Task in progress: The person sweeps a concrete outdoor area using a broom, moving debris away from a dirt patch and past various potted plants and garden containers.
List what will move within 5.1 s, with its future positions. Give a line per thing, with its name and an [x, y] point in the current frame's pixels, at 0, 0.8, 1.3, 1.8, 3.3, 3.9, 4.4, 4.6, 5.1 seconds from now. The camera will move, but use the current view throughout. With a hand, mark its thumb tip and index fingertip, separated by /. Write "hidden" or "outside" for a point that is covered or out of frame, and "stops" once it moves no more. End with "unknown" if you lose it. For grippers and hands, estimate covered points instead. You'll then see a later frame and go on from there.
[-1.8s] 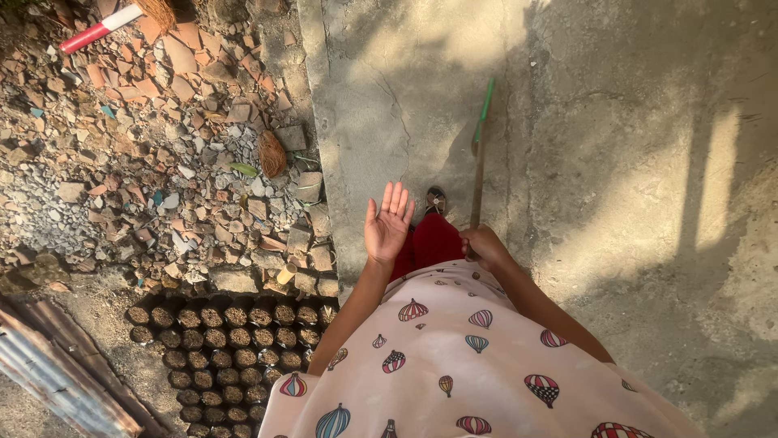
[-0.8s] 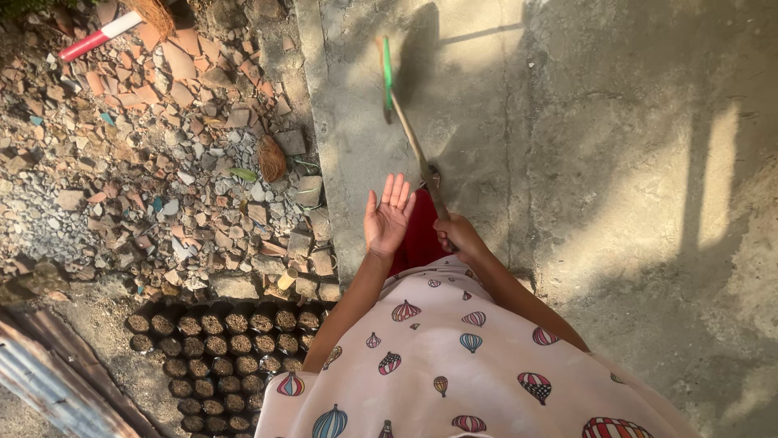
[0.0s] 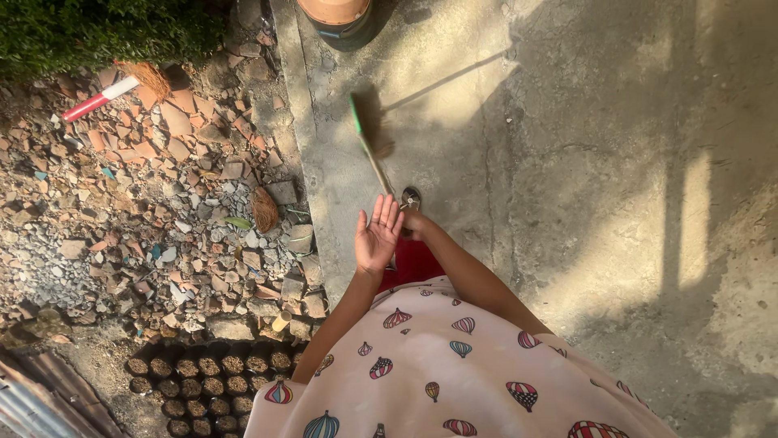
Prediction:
green-headed broom with wooden handle: [371, 156] [471, 103] [381, 74] [233, 70] [257, 149] [358, 124] [534, 128] [550, 98] [617, 194]
left hand: [361, 210]/[382, 195] [376, 156]/[401, 141] [321, 135]/[348, 119] [231, 119]/[247, 96] [277, 178]/[290, 155] [337, 170]/[354, 151] [451, 161]/[477, 160] [475, 152]/[499, 153] [571, 149]/[589, 165]
right hand: [390, 210]/[391, 217] [464, 169]/[470, 174] [377, 138]/[378, 140] [305, 135]/[310, 132] [329, 176]/[332, 172] [411, 175]/[421, 174] [476, 205]/[476, 210] [502, 188]/[501, 194] [571, 235]/[573, 241]

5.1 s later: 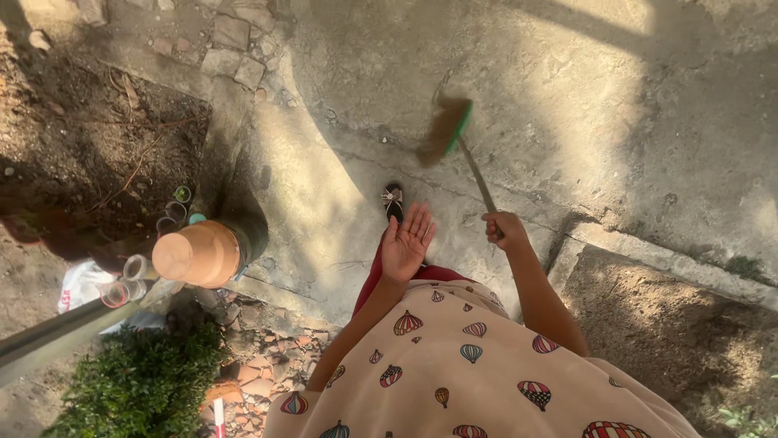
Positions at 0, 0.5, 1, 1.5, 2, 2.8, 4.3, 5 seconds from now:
green-headed broom with wooden handle: [468, 156] [483, 71] [449, 90] [601, 108] [521, 18] [710, 95] [714, 77] outside
left hand: [392, 216]/[415, 204] [397, 159]/[421, 153] [400, 125]/[425, 117] [466, 113]/[492, 115] [540, 48]/[569, 50] [613, 70]/[637, 80] outside outside
right hand: [483, 214]/[489, 217] [470, 179]/[461, 184] [463, 155]/[466, 159] [529, 177]/[529, 182] [526, 125]/[531, 128] [627, 145]/[623, 149] [692, 67]/[696, 71] outside

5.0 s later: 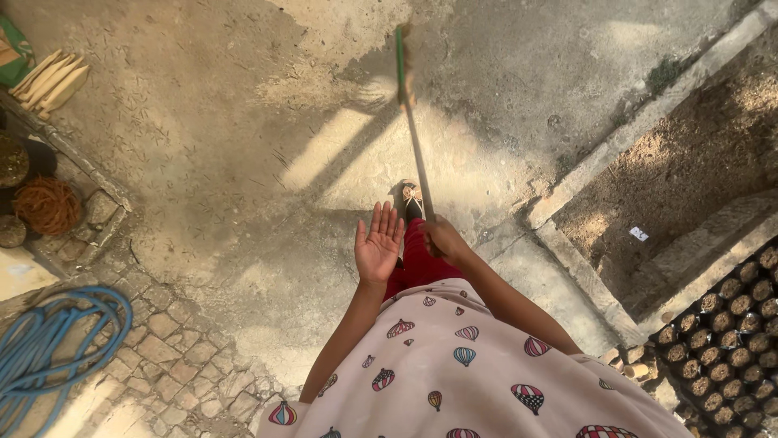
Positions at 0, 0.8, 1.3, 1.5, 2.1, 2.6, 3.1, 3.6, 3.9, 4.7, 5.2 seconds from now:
green-headed broom with wooden handle: [412, 128] [371, 130] [347, 111] [287, 147] [336, 69] [278, 40] [177, 129] outside outside outside outside
left hand: [360, 220]/[378, 204] [339, 205]/[347, 181] [331, 191]/[339, 167] [308, 191]/[313, 165] [247, 159]/[252, 132] [220, 135]/[227, 110] [169, 121]/[172, 93] [157, 29]/[165, 2] [146, 7]/outside [118, 17]/outside outside
right hand: [423, 224]/[428, 227] [408, 179]/[413, 180] [399, 194]/[407, 198] [378, 202]/[383, 205] [365, 117]/[367, 118] [329, 127]/[336, 137] [246, 140]/[248, 140] outside outside [202, 23]/[205, 18] outside

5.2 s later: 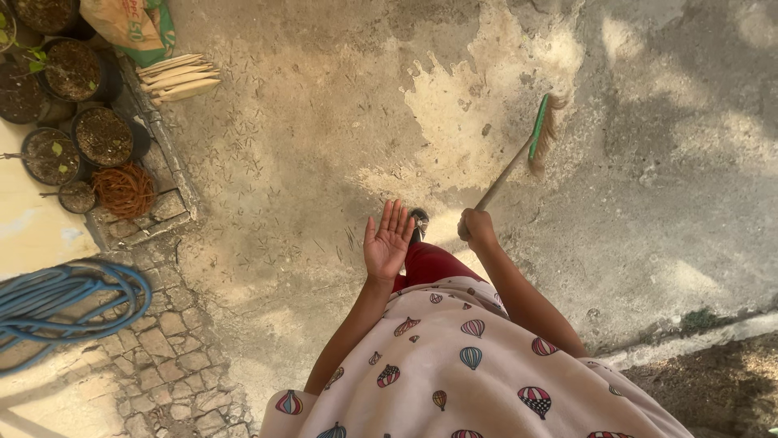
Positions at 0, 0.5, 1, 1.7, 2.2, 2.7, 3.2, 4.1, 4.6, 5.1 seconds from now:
green-headed broom with wooden handle: [515, 162] [372, 206] [432, 215] [465, 145] [349, 149] [481, 99] [296, 70] [411, 12] outside outside
left hand: [370, 217]/[389, 201] [353, 250]/[372, 233] [356, 260]/[374, 245] [367, 209]/[399, 191] [330, 206]/[356, 177] [326, 166]/[350, 140] [252, 112]/[269, 77] [246, 38]/[276, 16] outside outside
right hand: [464, 212]/[468, 217] [405, 289]/[411, 291] [450, 270]/[450, 271] [458, 229]/[461, 234] [394, 193]/[399, 196] [451, 162]/[453, 167] [354, 156]/[360, 159] [390, 60]/[392, 61] [347, 56]/[353, 62] outside

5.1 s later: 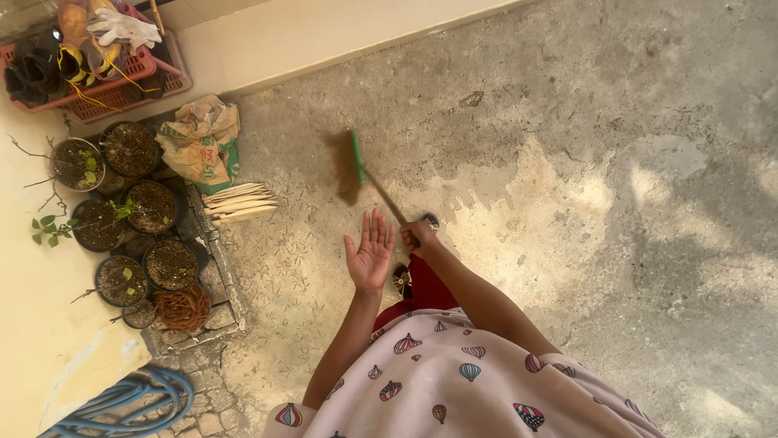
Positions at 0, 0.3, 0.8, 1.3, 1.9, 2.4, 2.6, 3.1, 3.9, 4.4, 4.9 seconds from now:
green-headed broom with wooden handle: [372, 181] [471, 177] [426, 155] [344, 162] [461, 108] [297, 62] [282, 62] [454, 75] [492, 17] [640, 101] [642, 40]
left hand: [344, 234]/[367, 211] [372, 215]/[399, 196] [349, 196]/[374, 172] [313, 212]/[330, 183] [322, 158]/[346, 136] [284, 92]/[309, 69] [266, 81]/[290, 57] [309, 68]/[338, 54] [430, 14]/[468, 9] [504, 15]/[543, 19] [560, 8]/[603, 16]
right hand: [401, 228]/[403, 230] [449, 231]/[452, 235] [419, 244]/[424, 249] [377, 205]/[382, 205] [429, 179]/[435, 186] [340, 150]/[345, 154] [325, 115]/[330, 119] [424, 119]/[423, 120] [477, 83]/[482, 87] [566, 118]/[566, 118] [590, 120]/[591, 124]

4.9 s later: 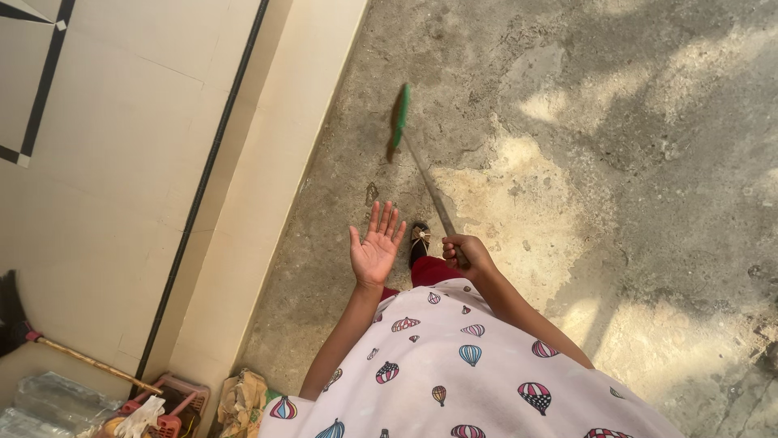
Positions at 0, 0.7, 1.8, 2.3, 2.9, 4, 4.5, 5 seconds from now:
green-headed broom with wooden handle: [417, 162] [454, 185] [376, 245] [525, 210] [451, 157] [493, 94] [340, 144] [347, 111]
left hand: [349, 225]/[377, 203] [369, 218]/[400, 200] [363, 269]/[393, 256] [390, 260]/[422, 248] [413, 212]/[444, 191] [375, 173]/[400, 145] [323, 163]/[343, 133] [294, 159]/[311, 128]
right hand: [446, 238]/[450, 240] [474, 236]/[475, 239] [419, 297]/[427, 298] [497, 258]/[498, 263] [484, 239]/[491, 242] [494, 164]/[498, 166] [416, 178]/[424, 174] [384, 126]/[381, 131]

